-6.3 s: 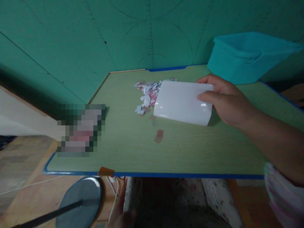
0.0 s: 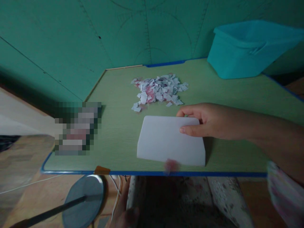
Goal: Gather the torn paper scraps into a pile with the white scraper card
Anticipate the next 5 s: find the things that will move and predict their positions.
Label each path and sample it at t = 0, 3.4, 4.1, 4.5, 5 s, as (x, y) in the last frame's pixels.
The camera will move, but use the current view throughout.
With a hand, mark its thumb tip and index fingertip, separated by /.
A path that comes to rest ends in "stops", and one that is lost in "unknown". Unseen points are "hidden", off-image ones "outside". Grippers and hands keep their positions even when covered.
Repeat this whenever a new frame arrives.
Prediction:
white scraper card: (171, 141) (166, 106) (177, 104) (177, 108) (182, 112)
pinkish-brown paper scrap: (171, 167) hidden (152, 124) (153, 124) (157, 136)
right hand: (181, 132)/(180, 131) (183, 104)/(171, 105) (195, 99)/(187, 96) (193, 104)/(185, 104) (201, 103)/(193, 103)

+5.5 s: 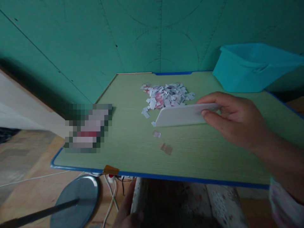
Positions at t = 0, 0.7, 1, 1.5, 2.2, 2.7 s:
white scraper card: (186, 115) (186, 124) (189, 115) (186, 106) (195, 106) (187, 115)
right hand: (203, 112)/(196, 108) (203, 118)/(195, 115) (204, 112)/(197, 108) (203, 107)/(194, 101) (209, 100)/(202, 96) (199, 107)/(192, 103)

